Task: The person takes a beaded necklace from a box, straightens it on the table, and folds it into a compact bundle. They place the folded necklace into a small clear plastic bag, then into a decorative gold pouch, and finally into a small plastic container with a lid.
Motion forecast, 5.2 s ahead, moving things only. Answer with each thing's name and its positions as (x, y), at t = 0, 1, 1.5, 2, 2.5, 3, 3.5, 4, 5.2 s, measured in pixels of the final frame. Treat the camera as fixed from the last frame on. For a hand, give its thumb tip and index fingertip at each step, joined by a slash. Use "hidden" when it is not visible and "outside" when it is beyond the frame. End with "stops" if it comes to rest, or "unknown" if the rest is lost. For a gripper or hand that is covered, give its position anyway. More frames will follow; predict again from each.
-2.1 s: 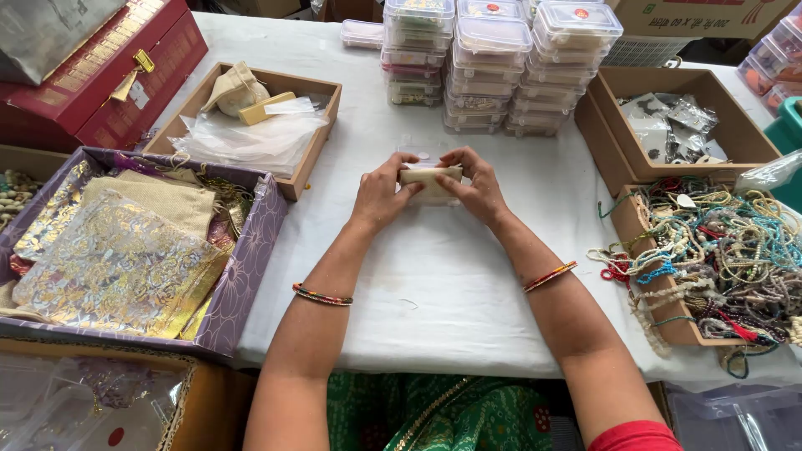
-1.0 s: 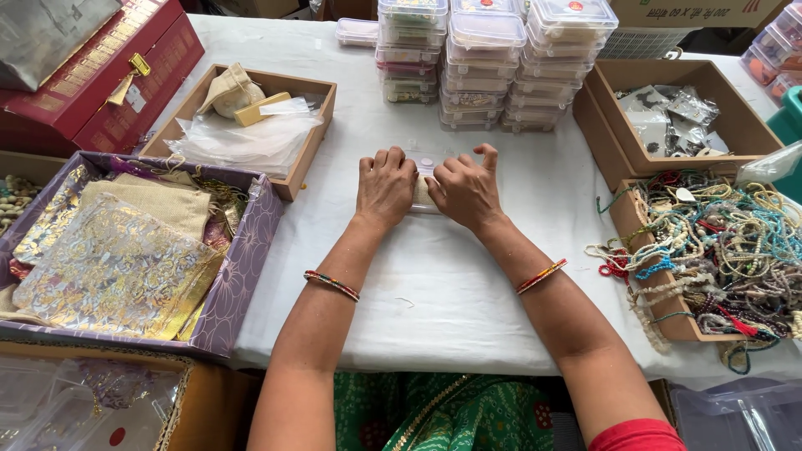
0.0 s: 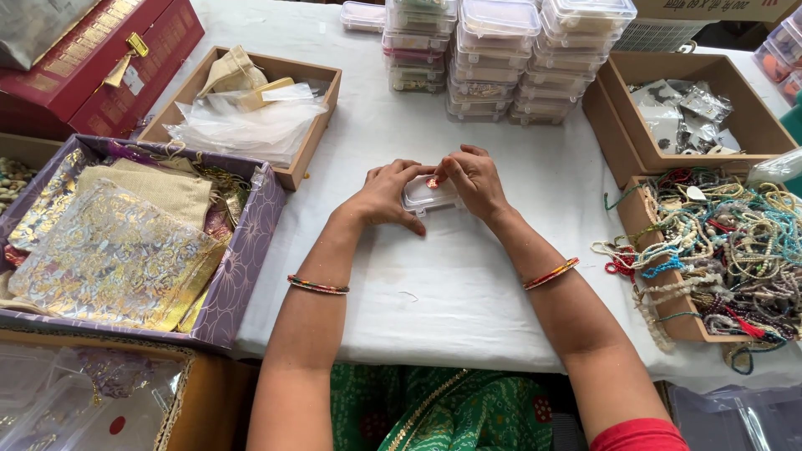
small clear plastic container with red-stickered lid: (429, 193) (421, 165) (418, 157) (478, 14) (483, 2) hidden hidden hidden hidden
left hand: (418, 240)/(434, 169) (418, 167)/(412, 139) (420, 169)/(414, 141) (415, 152)/(401, 115) (414, 156)/(405, 115) (413, 161)/(406, 119) (388, 148)/(362, 122) (388, 149)/(366, 125) (397, 158)/(377, 131)
right hand: (446, 159)/(438, 180) (434, 173)/(433, 149) (434, 172)/(431, 138) (526, 26)/(537, 2) (526, 17)/(515, 6) (632, 72)/(641, 48) (797, 213)/outside (735, 216)/(760, 206) unknown

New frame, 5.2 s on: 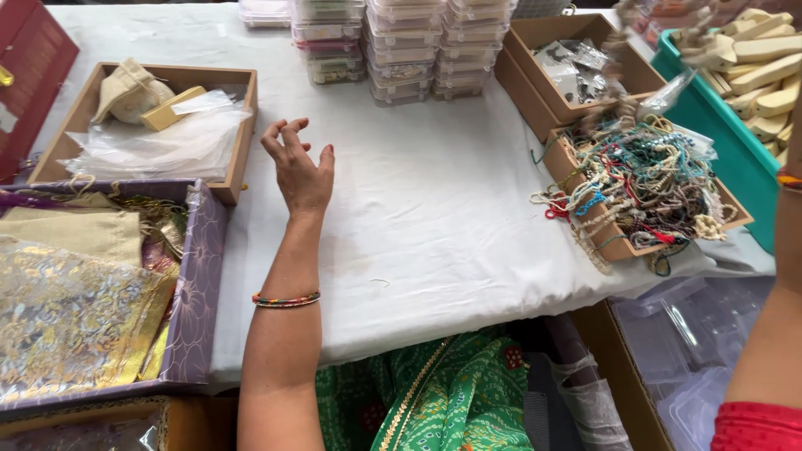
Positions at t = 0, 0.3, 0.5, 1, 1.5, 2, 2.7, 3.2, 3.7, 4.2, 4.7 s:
brown and white beaded necklace: hidden hidden (395, 163) (375, 161) (405, 173) (383, 163) (386, 163) (385, 150) (387, 153) (389, 155) (381, 152)
left hand: (330, 147)/(305, 123) (325, 142)/(301, 120) (323, 136)/(305, 119) (341, 160)/(332, 154) (377, 164)/(357, 123) (314, 131)/(315, 137) (318, 160)/(306, 148) (301, 167)/(295, 153) (323, 166)/(316, 165) (323, 126)/(336, 151) (261, 120)/(268, 134)

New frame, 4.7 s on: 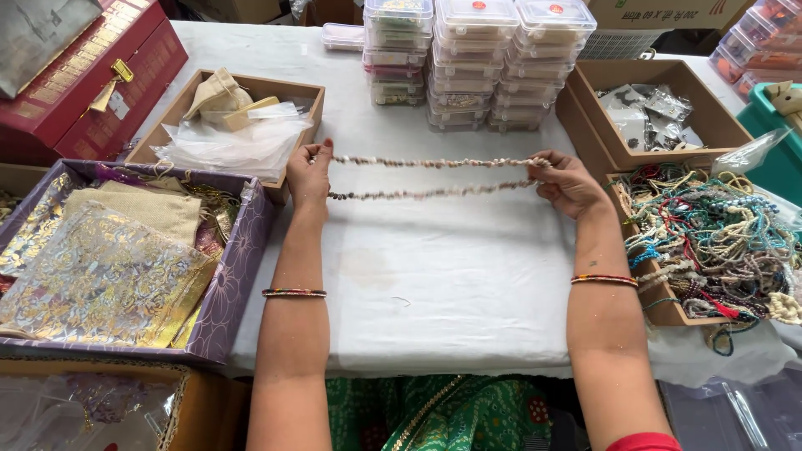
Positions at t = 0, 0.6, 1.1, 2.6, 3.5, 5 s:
brown and white beaded necklace: (432, 178) (418, 187) (426, 170) (448, 169) (454, 177) (437, 173)
left hand: (326, 138)/(331, 150) (394, 170)/(370, 138) (378, 163)/(358, 137) (386, 172)/(379, 136) (364, 172)/(364, 150) (423, 187)/(425, 182)
right hand: (533, 166)/(534, 159) (444, 174)/(463, 138) (475, 169)/(481, 147) (516, 161)/(518, 157) (549, 166)/(555, 158) (437, 192)/(437, 184)

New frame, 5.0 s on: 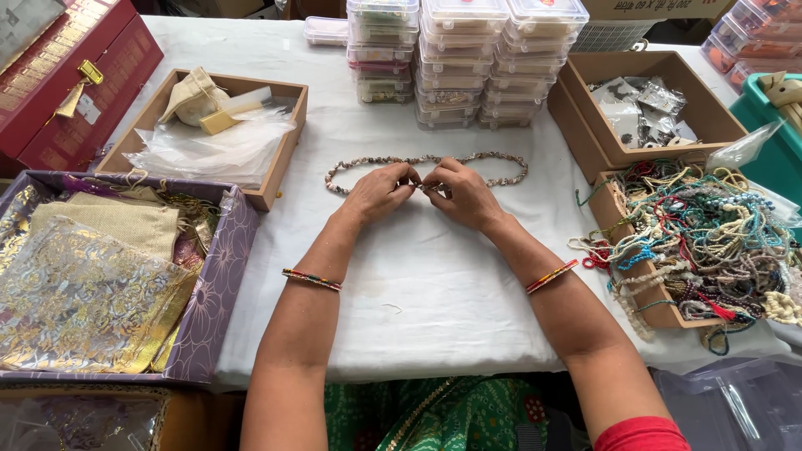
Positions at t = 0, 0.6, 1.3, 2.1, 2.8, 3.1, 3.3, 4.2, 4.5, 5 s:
brown and white beaded necklace: (426, 172) (427, 170) (429, 171) (428, 172) (450, 171) (435, 169) (432, 169) (436, 177) (430, 177) (450, 182)
left hand: (412, 187)/(414, 181) (417, 183)/(415, 185) (419, 194)/(417, 188) (368, 168)/(361, 153) (423, 159)/(414, 176) (393, 129)/(406, 123) (389, 130)/(398, 118) (422, 152)/(432, 175) (419, 150)/(433, 172) (430, 177)/(434, 189)
right hand: (426, 191)/(426, 183) (422, 193)/(429, 187) (427, 192)/(432, 186) (482, 167)/(506, 140) (443, 161)/(453, 156) (427, 177)/(432, 163) (433, 178)/(433, 162) (443, 160)/(447, 156) (442, 157)/(445, 157) (472, 142)/(473, 144)

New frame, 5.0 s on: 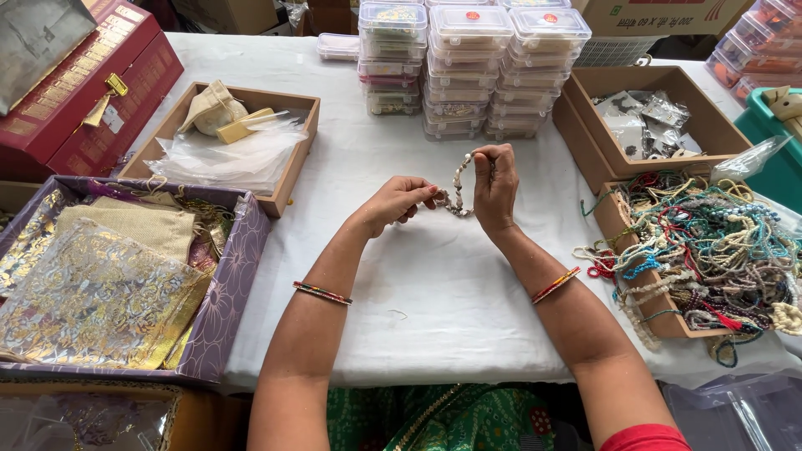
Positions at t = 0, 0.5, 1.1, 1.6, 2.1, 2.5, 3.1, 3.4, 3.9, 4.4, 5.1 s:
brown and white beaded necklace: (455, 193) (453, 194) (434, 182) (432, 190) (436, 201) (423, 185) (429, 196) (438, 197) (426, 183) (432, 194) (432, 198)
left hand: (436, 188)/(440, 199) (442, 179)/(452, 199) (417, 157)/(437, 162) (424, 176)/(429, 175) (431, 181)/(437, 196) (382, 149)/(385, 141) (422, 163)/(423, 152) (431, 174)/(441, 182) (418, 157)/(427, 153) (424, 179)/(420, 175) (431, 170)/(425, 196)
right hand: (476, 153)/(478, 156) (475, 158)/(479, 153) (454, 167)/(458, 171) (427, 197)/(430, 187) (456, 167)/(463, 161) (470, 163)/(476, 157) (431, 190)/(434, 184) (444, 172)/(460, 166) (427, 194)/(429, 185) (431, 187)/(437, 169) (443, 179)/(451, 175)

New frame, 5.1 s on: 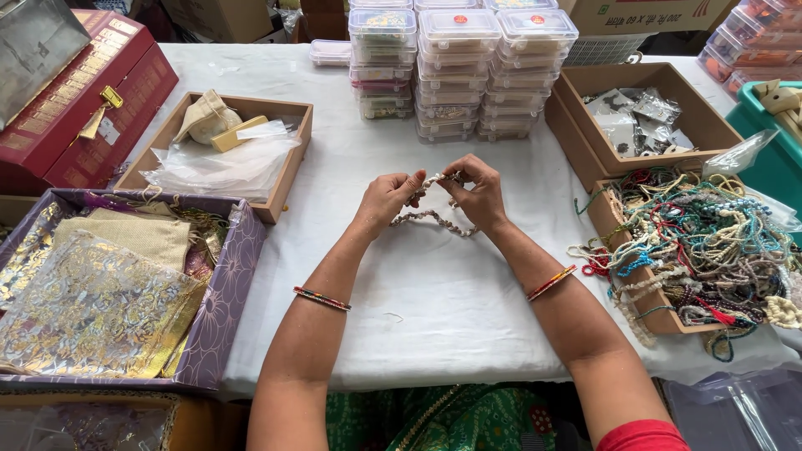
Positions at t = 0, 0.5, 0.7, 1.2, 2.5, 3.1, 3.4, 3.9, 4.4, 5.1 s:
brown and white beaded necklace: (426, 200) (424, 196) (422, 199) (416, 189) (420, 192) (421, 203) (418, 203) (417, 194) (413, 190) (430, 196)
left hand: (424, 173)/(420, 198) (414, 164)/(426, 187) (416, 167)/(426, 192) (418, 162)/(421, 175) (405, 154)/(419, 182) (413, 175)/(407, 193) (423, 176)/(409, 203) (420, 173)/(413, 193) (395, 155)/(396, 194) (439, 199)/(437, 198)
right hand: (437, 181)/(444, 177) (432, 182)/(426, 176) (433, 177)/(426, 172) (420, 206)/(423, 188) (427, 195)/(428, 185) (418, 204)/(421, 190) (423, 196)/(425, 189) (431, 187)/(433, 180) (433, 190)/(433, 185) (442, 174)/(446, 168)

